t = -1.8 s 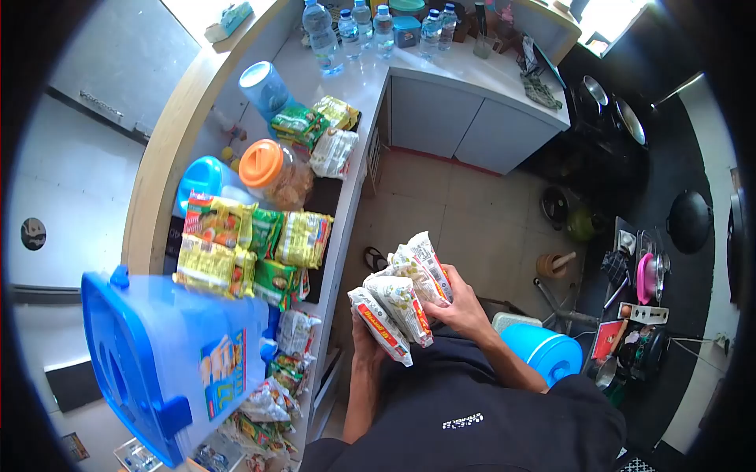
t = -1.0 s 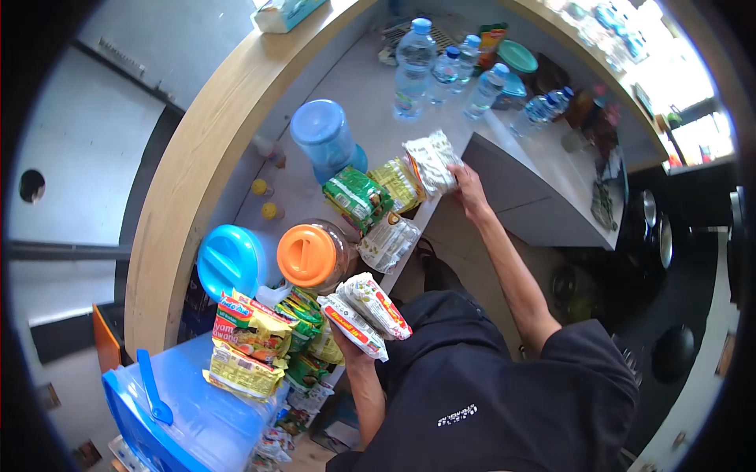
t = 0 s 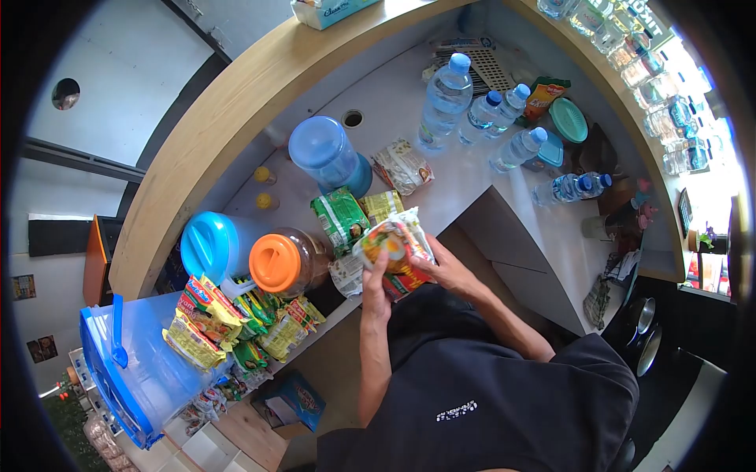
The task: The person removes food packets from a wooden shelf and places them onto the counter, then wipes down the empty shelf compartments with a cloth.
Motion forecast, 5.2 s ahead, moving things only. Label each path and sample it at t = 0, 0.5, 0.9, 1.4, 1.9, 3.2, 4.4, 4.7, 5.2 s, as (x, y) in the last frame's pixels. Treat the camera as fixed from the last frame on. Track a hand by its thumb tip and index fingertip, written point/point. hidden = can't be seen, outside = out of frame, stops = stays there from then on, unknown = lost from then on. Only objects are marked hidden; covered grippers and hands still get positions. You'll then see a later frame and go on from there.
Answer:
white and red noodle packets: (395, 249) (388, 171) (381, 171) (372, 193) stops
white noodle packets: hidden hidden hidden hidden (191, 455) (181, 427) (173, 434) (177, 434) (161, 417)
left hand: (382, 253)/(384, 239) (352, 284)/(368, 270) (325, 322)/(338, 307) (306, 381)/(313, 367) (304, 460)/(304, 448) (211, 443)/(214, 434) (199, 438)/(203, 428) (190, 433)/(194, 422) (167, 408)/(171, 401)
right hand: (413, 253)/(411, 236) (401, 169)/(408, 164) (395, 170)/(402, 163) (368, 306)/(369, 308) (283, 413)/(289, 411) (189, 423)/(186, 409) (186, 431)/(185, 417) (188, 435)/(189, 419) (182, 427)/(176, 415)

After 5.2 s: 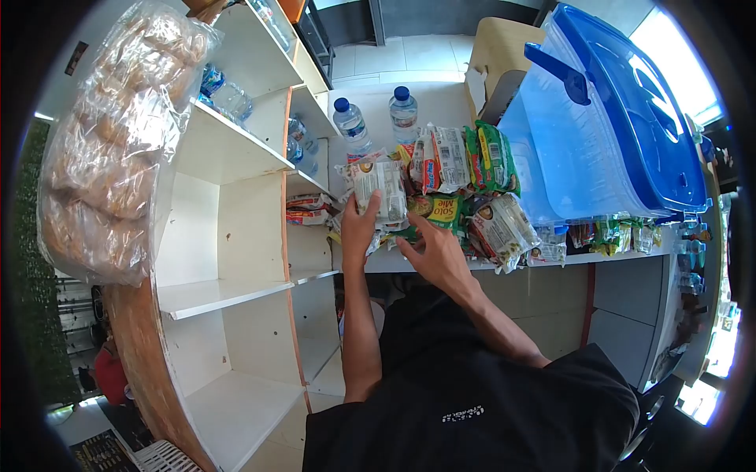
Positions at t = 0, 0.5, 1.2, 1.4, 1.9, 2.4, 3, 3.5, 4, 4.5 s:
red and white noodle packets with egg picture: (310, 209) (310, 209) (301, 221) (300, 216) (326, 215) (404, 170) (403, 170) (413, 174) stops
left hand: (375, 192)/(368, 192) (346, 231)/(343, 223) (343, 298)/(354, 292) (342, 290)/(349, 284) (330, 263)/(324, 243) (398, 208)/(381, 186) (372, 219)/(368, 207) (385, 284)/(396, 293) (421, 320)/(416, 327) (500, 303)/(491, 304)
right hand: (402, 243)/(412, 215) (347, 238)/(347, 220) (308, 237)/(306, 213) (295, 239)/(311, 216) (335, 237)/(359, 212) (412, 191)/(431, 174) (415, 183)/(423, 165) (474, 273)/(475, 269) (579, 342)/(579, 341) (586, 384)/(585, 383)

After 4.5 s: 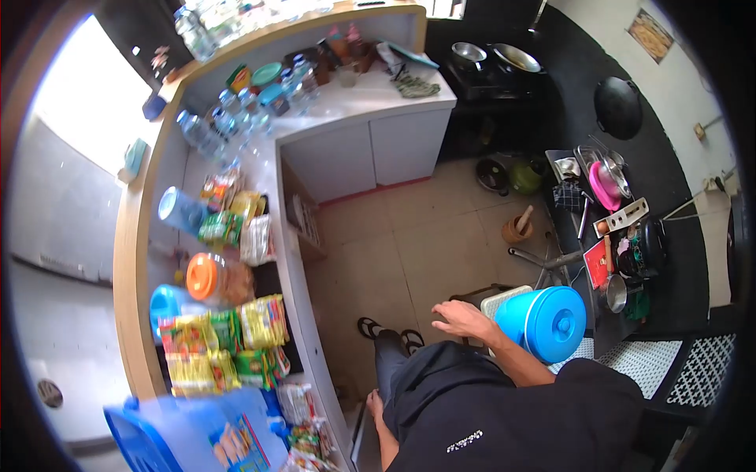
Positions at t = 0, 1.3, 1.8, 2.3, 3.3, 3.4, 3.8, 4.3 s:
green checked cloth: (416, 86) (416, 86) (418, 86) (391, 67) (344, 250) (357, 278) (358, 358) (395, 443)
left hand: (372, 387)/(377, 388) (386, 89)/(388, 98) (391, 89)/(392, 97) (381, 71)/(385, 77) (343, 263)/(337, 276) (357, 294)/(353, 306) (367, 375)/(368, 377) (426, 446)/(430, 447)
right hand: (434, 322)/(436, 310) (436, 98)/(443, 93) (426, 88)/(430, 92) (404, 56)/(397, 62) (353, 227)/(348, 236) (363, 255)/(357, 265) (352, 355)/(352, 361) (384, 441)/(388, 449)

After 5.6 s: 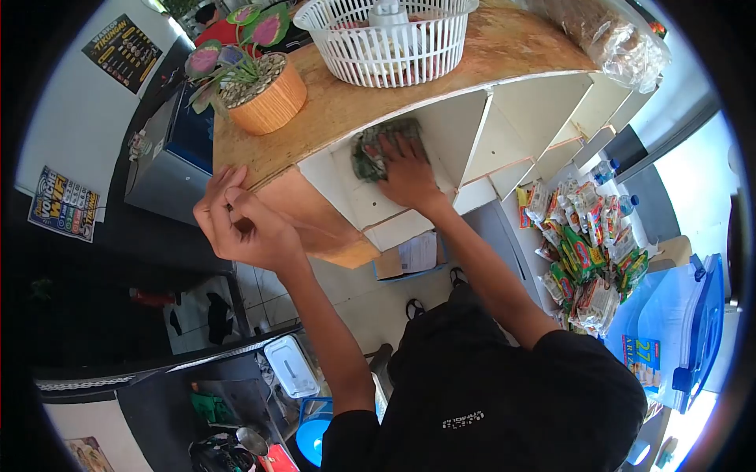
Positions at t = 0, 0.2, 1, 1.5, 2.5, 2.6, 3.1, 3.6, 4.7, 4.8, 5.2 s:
green checked cloth: (383, 149) (361, 168) (377, 163) (362, 153) (384, 168) (377, 194) (421, 218) (498, 135) (494, 130) (494, 142) (494, 123)
right hand: (381, 183)/(370, 151) (360, 198)/(358, 172) (393, 146)/(383, 140) (363, 164)/(353, 148) (390, 204)/(365, 176) (393, 230)/(363, 201) (446, 225)/(442, 210) (468, 154)/(473, 135) (457, 141)/(461, 119) (456, 154)/(455, 130) (465, 131)/(469, 112)

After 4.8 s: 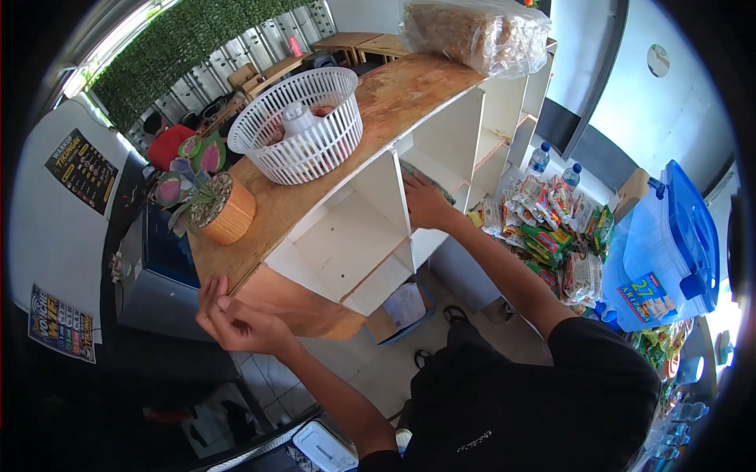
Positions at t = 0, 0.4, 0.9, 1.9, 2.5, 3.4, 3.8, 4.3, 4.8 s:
green checked cloth: (425, 183) (421, 166) (423, 146) (402, 168) (446, 119) (432, 160) (450, 248) (444, 246) (438, 245)
right hand: (397, 207)/(390, 186) (398, 184)/(397, 165) (426, 146)/(426, 132) (397, 192)/(394, 190) (438, 142)/(426, 125) (442, 187)/(430, 171) (462, 248)/(459, 237) (412, 234)/(412, 223) (421, 242)/(418, 228)

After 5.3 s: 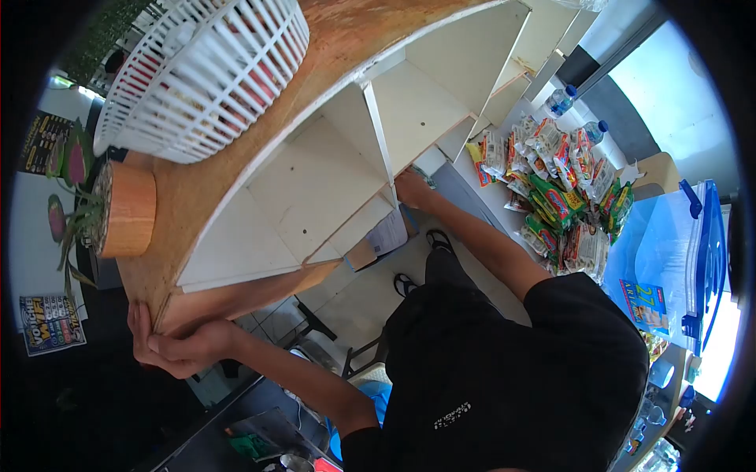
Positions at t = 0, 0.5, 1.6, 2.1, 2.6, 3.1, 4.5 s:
green checked cloth: (422, 178) (400, 245) hidden (369, 239) (538, 102) (490, 58) hidden
right hand: (395, 193)/(382, 182) (404, 224)/(392, 228) (332, 235)/(329, 213) (395, 250)/(371, 240) (535, 137)/(539, 108) (482, 82)/(479, 65) (441, 121)/(446, 102)

